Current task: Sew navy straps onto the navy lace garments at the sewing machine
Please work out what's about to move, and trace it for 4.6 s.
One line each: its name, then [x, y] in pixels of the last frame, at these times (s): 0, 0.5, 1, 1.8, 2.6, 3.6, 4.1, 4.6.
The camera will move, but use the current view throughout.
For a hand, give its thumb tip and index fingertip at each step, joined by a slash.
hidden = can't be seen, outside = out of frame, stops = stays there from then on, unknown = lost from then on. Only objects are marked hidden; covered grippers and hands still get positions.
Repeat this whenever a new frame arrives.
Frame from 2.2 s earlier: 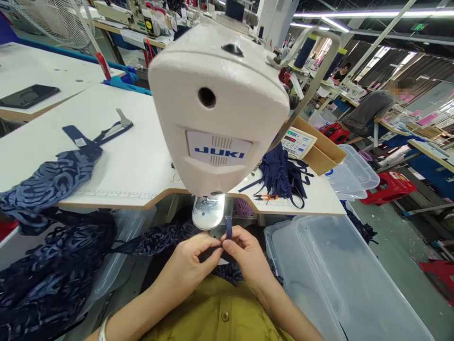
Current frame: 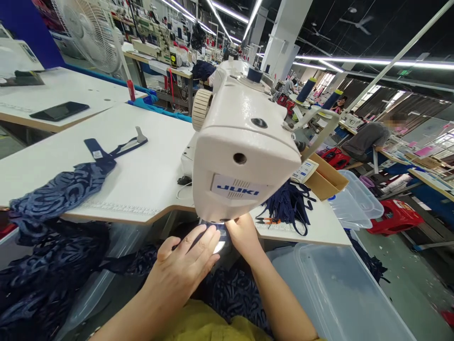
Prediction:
navy lace bra: [231, 289] [231, 289] [230, 286] [230, 291] [232, 292] [236, 288] [234, 284] [220, 293]
navy strap with slider: [223, 230] [224, 230] [223, 229] [225, 228] [315, 296] hidden hidden hidden
left hand: [214, 253]/[221, 235] [216, 250]/[223, 232] [215, 248]/[221, 231] [215, 251]/[223, 233] [192, 261]/[200, 251] unknown
right hand: [228, 217]/[225, 217] [226, 213]/[219, 211] [225, 211]/[217, 211] unknown

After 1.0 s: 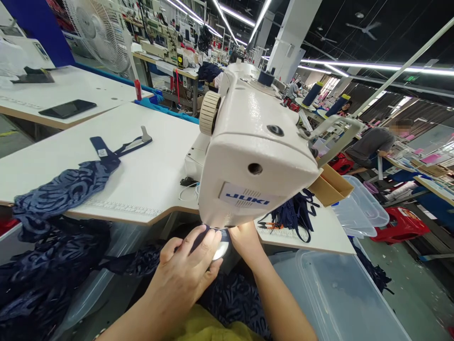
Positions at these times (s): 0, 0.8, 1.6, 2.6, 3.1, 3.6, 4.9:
navy lace bra: [233, 296] [232, 301] [233, 300] [236, 295] [236, 292] [222, 302] [230, 296]
navy strap with slider: [226, 234] [228, 233] [321, 310] hidden hidden hidden hidden
left hand: [218, 254]/[224, 237] [217, 257]/[226, 239] [192, 265]/[201, 254] unknown

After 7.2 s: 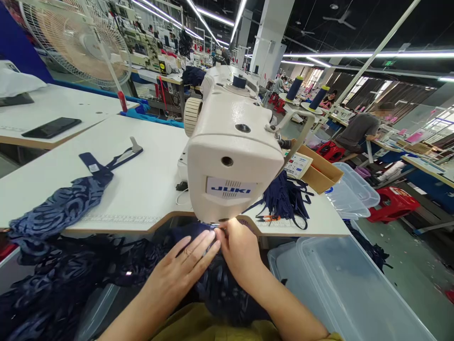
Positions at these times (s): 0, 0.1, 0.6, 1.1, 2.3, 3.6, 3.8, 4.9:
navy lace bra: [223, 286] [227, 286] [227, 277] [225, 266] [228, 276] [232, 279] stops
navy strap with slider: hidden hidden hidden hidden [254, 211] [251, 217] [250, 216] [263, 217]
left hand: [194, 264]/[219, 248] [202, 262]/[225, 245] [195, 257]/[219, 237] [192, 257]/[214, 234] [212, 291]/[217, 250] [202, 266]/[223, 255] [198, 266]/[224, 252] [219, 252]/[225, 238]
right hand: [219, 229]/[221, 232] [223, 229]/[226, 228] [229, 222]/[229, 220] [231, 220]/[231, 222] [249, 219]/[246, 218] [226, 228]/[225, 221] [227, 229]/[225, 223] [224, 215]/[219, 215]

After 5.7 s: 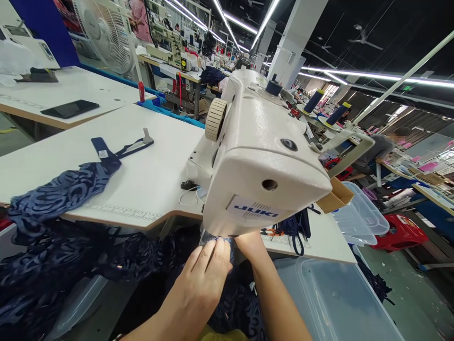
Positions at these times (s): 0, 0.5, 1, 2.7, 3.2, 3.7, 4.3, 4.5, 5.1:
navy lace bra: [233, 298] [230, 298] [233, 303] [207, 264] [194, 261] [205, 282] [222, 316] [220, 322] [222, 330]
navy strap with slider: [267, 232] [265, 233] [267, 229] [265, 216] [253, 229] [274, 238] [224, 267] [214, 272] [223, 286]
right hand: [229, 219]/[224, 203] [228, 218]/[225, 203] [226, 218]/[220, 201] [225, 213]/[219, 209] [284, 219]/[285, 219] [285, 243]/[280, 237] [224, 275]/[220, 269] [221, 284]/[213, 284] [226, 272]/[224, 279]

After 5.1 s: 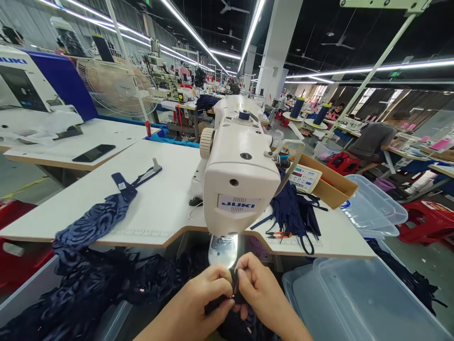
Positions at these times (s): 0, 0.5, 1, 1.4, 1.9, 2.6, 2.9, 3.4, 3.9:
navy lace bra: [238, 322] [244, 316] [243, 315] [239, 315] [239, 314] [235, 313] [230, 300] [243, 298] [244, 299]
navy strap with slider: [235, 284] [230, 277] [247, 266] [256, 277] [258, 277] [248, 263] [237, 244] [235, 251] [236, 247]
left hand: [229, 299]/[230, 313] [226, 284]/[220, 286] [231, 281]/[229, 277] [226, 287]/[227, 288] [227, 291]/[231, 289] [228, 288]/[227, 285] [217, 276]/[224, 259] [216, 281]/[235, 266] [228, 266]/[234, 252]
right hand: [236, 272]/[235, 278] [237, 275]/[237, 269] [235, 281]/[235, 277] [237, 283]/[234, 291] [241, 282]/[238, 290] [237, 278]/[235, 279] [232, 257]/[230, 254] [239, 239]/[237, 240] [237, 229]/[231, 230]

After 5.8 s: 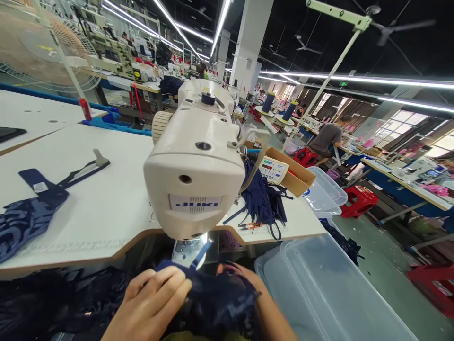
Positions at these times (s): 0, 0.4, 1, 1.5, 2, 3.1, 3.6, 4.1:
navy lace bra: [220, 298] [230, 297] [219, 302] [211, 301] [195, 304] [209, 297] stops
left hand: [179, 298]/[194, 288] [171, 304]/[180, 282] [199, 294]/[201, 285] [200, 309]/[201, 286] [171, 278]/[192, 260] [174, 273]/[196, 251] [172, 275]/[193, 251] [173, 271]/[194, 251]
right hand: [226, 272]/[229, 273] [238, 264]/[240, 285] [211, 254]/[211, 269] [204, 276]/[209, 283] [195, 253]/[197, 255] [209, 231]/[205, 230] [207, 232]/[205, 238] [206, 231]/[202, 235]

